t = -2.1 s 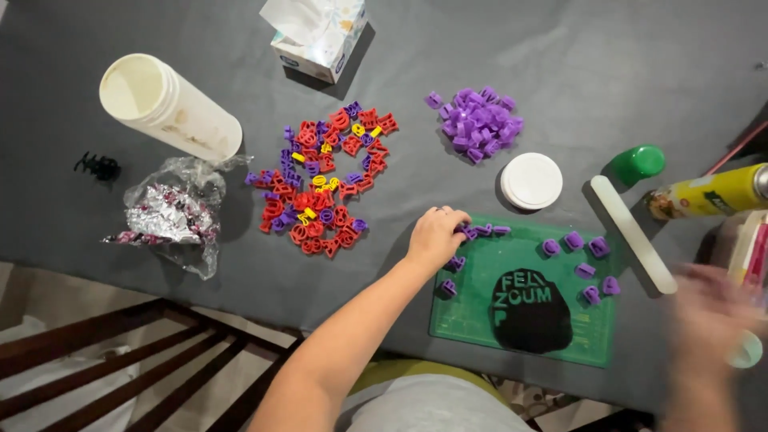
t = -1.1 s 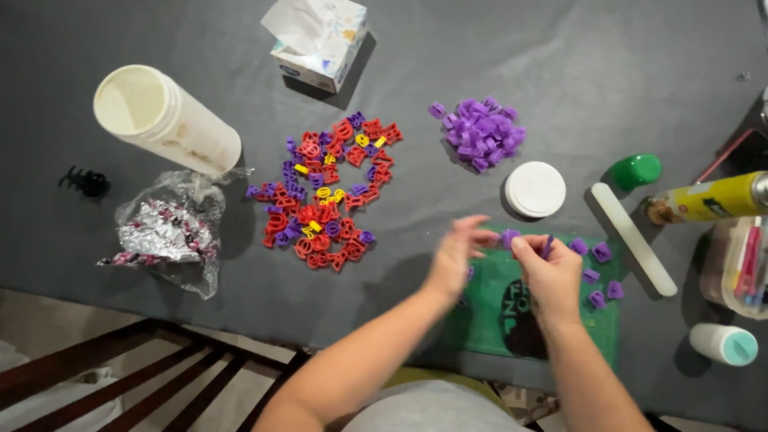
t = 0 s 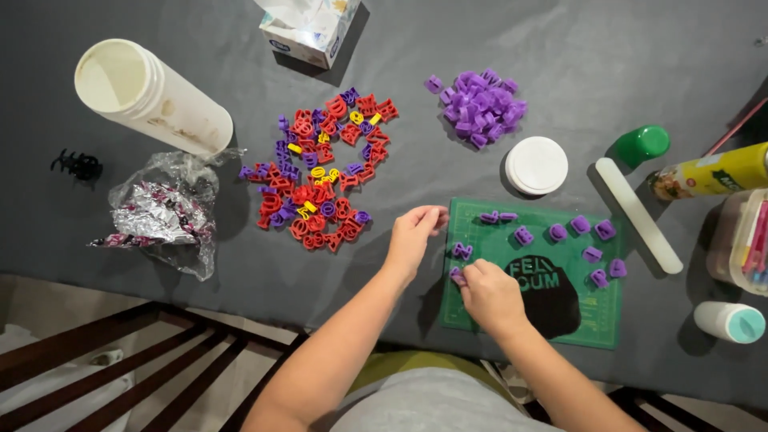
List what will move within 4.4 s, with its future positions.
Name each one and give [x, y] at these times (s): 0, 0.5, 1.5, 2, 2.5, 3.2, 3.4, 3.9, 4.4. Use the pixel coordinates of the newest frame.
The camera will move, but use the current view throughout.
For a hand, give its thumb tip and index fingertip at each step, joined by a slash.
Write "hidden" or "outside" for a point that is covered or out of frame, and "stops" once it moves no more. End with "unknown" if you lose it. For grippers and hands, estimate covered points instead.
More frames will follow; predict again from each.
thin purple modeling tool: hidden [513, 256] [493, 265] [490, 269] [523, 259] [539, 258] [535, 264] [532, 269] [516, 229]
purple letter F cutter: [457, 277] [478, 243] [473, 249] [477, 252] [476, 248] [501, 261] [497, 259] [504, 263] [486, 283]
black fondant letter F: hidden hidden hidden hidden hidden hidden hidden [481, 238] [464, 220]
left hand: [436, 210]/[447, 210] [482, 241]/[486, 232] [475, 243]/[481, 240] [478, 248]/[485, 243] [479, 245]/[482, 239] [496, 255]/[496, 249] [490, 250]/[492, 247] [478, 235]/[479, 237] [471, 224]/[470, 221]
right hand: [458, 281]/[468, 283] [484, 246]/[483, 252] [507, 283]/[503, 277] [504, 287]/[499, 281] [533, 281]/[530, 272] [514, 261]/[515, 262] [513, 263]/[514, 266] [511, 269]/[517, 272] [499, 242]/[511, 234]

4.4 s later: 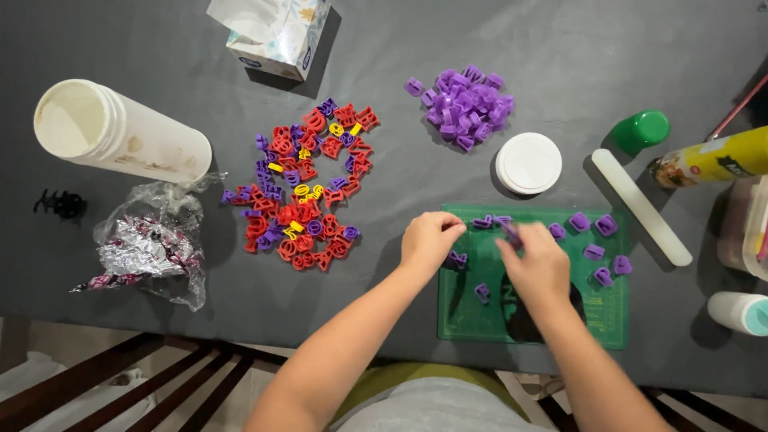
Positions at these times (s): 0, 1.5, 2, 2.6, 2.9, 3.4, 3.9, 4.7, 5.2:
thin purple modeling tool: [510, 232] [479, 227] [474, 228] [472, 231] [478, 226] [473, 234] [471, 232] [532, 240] [512, 266]
purple letter E cutter: [520, 238] [520, 238] [520, 238] [520, 238] [520, 238] [520, 238] [520, 238] [522, 237] [484, 267]
left hand: [464, 229]/[462, 225] [453, 237]/[460, 221] [454, 244]/[460, 225] [455, 242]/[460, 224] [453, 243]/[460, 225] [456, 245]/[462, 222] [455, 245]/[461, 222] [466, 239]/[471, 218] [455, 230]/[502, 214]
right hand: [493, 246]/[506, 237] [483, 240]/[473, 222] [478, 239]/[469, 219] [476, 240]/[468, 222] [482, 236]/[474, 217] [478, 245]/[468, 225] [478, 241]/[472, 223] [521, 248]/[530, 247] [490, 273]/[490, 279]

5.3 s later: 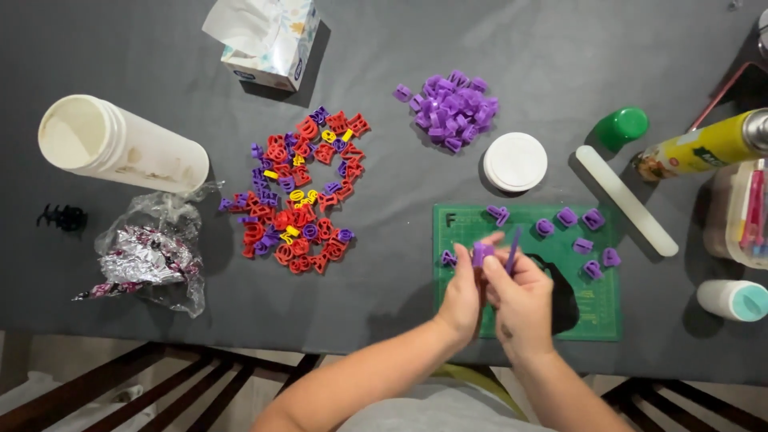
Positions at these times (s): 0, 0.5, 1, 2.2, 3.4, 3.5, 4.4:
thin purple modeling tool: [512, 253] [507, 281] [498, 286] [557, 267] [530, 268] [534, 270] [539, 235]
purple letter E cutter: [481, 253] [475, 261] [476, 262] [492, 273] [502, 261] [505, 262] [543, 237]
black fondant letter E: hidden hidden hidden hidden hidden [489, 255] [468, 222]
left hand: [454, 241]/[491, 223] [474, 260]/[481, 244] [474, 265]/[480, 246] [496, 280]/[495, 261] [491, 264]/[487, 264] [489, 262]/[485, 262] [466, 229]/[460, 229]
right hand: [488, 260]/[490, 264] [521, 294]/[508, 284] [515, 304]/[514, 295] [526, 286]/[528, 273] [512, 269]/[514, 277] [514, 266]/[516, 272] [543, 245]/[554, 248]

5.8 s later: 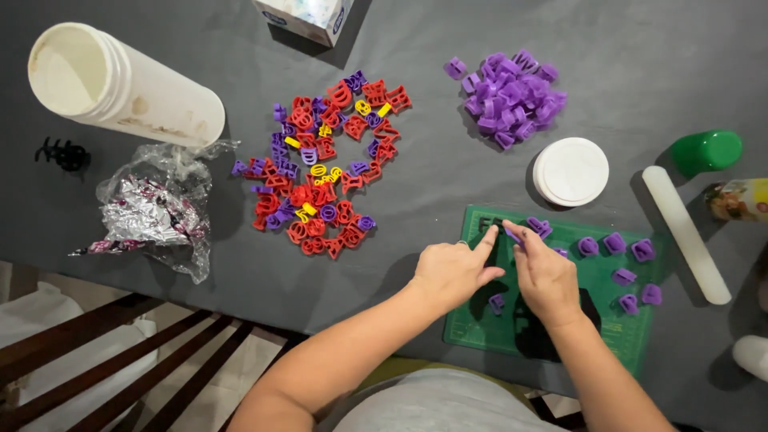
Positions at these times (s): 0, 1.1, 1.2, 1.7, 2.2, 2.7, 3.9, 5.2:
thin purple modeling tool: [514, 236] [516, 248] [515, 246] [516, 250] [511, 253] [513, 241] [512, 253] [593, 277]
purple letter L cutter: [536, 226] [536, 226] [536, 226] [536, 226] [536, 226] [536, 226] [536, 226] [561, 283]
left hand: [498, 269]/[494, 232] [494, 261]/[495, 229] [495, 263]/[496, 231] [493, 265]/[494, 233] [493, 266]/[494, 234] [495, 265]/[494, 233] [494, 265]/[495, 234] [518, 285]/[541, 266]
right hand: [516, 250]/[506, 224] [518, 260]/[513, 236] [517, 259]/[513, 234] [517, 262]/[512, 239] [514, 264]/[509, 243] [516, 255]/[511, 228] [517, 262]/[510, 243] [567, 289]/[563, 302]

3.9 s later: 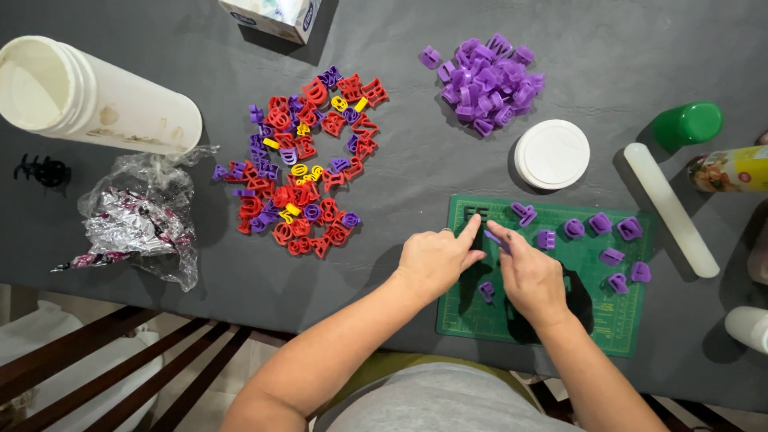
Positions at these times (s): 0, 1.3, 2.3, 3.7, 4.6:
thin purple modeling tool: [496, 240] [572, 257] [539, 329] [570, 299] [606, 254]
purple letter L cutter: [520, 210] [541, 266] [512, 285] [535, 286] [585, 245]
left hand: [479, 252]/[478, 222] [495, 271]/[519, 250] [505, 289]/[518, 277] [523, 284]/[528, 282] [506, 256]/[513, 263]
right hand: [501, 248]/[493, 230] [547, 271]/[544, 284] [556, 350]/[555, 341] [544, 296]/[546, 303] [588, 252]/[597, 255]

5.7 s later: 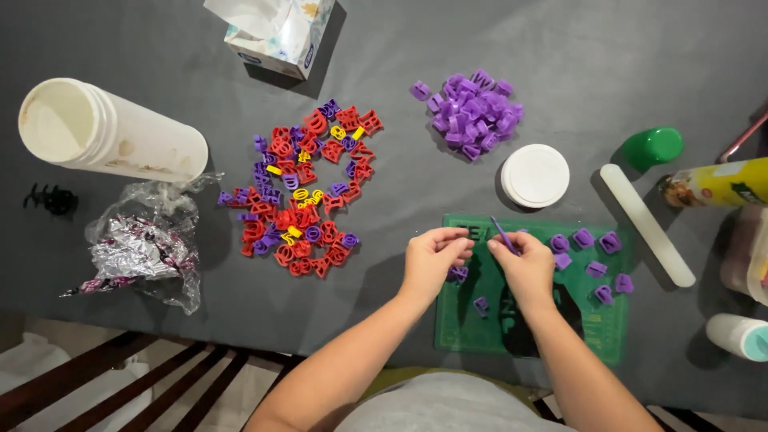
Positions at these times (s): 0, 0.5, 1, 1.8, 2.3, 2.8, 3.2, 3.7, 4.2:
thin purple modeling tool: [504, 236] [508, 236] [515, 249] [504, 254] [500, 245] [503, 253] [501, 257] [523, 243] [517, 216]
left hand: [465, 241]/[467, 232] [462, 245]/[464, 239] [487, 266]/[485, 244] [486, 273]/[485, 239] [483, 273]/[483, 240] [484, 272]/[483, 239] [484, 273]/[484, 239] [485, 271]/[484, 247] [484, 282]/[477, 281]
right hand: [491, 244]/[496, 240] [495, 244]/[502, 238] [509, 258]/[509, 236] [504, 262]/[500, 239] [498, 255]/[492, 231] [503, 262]/[498, 240] [502, 264]/[499, 245] [525, 245]/[518, 234] [511, 232]/[523, 224]

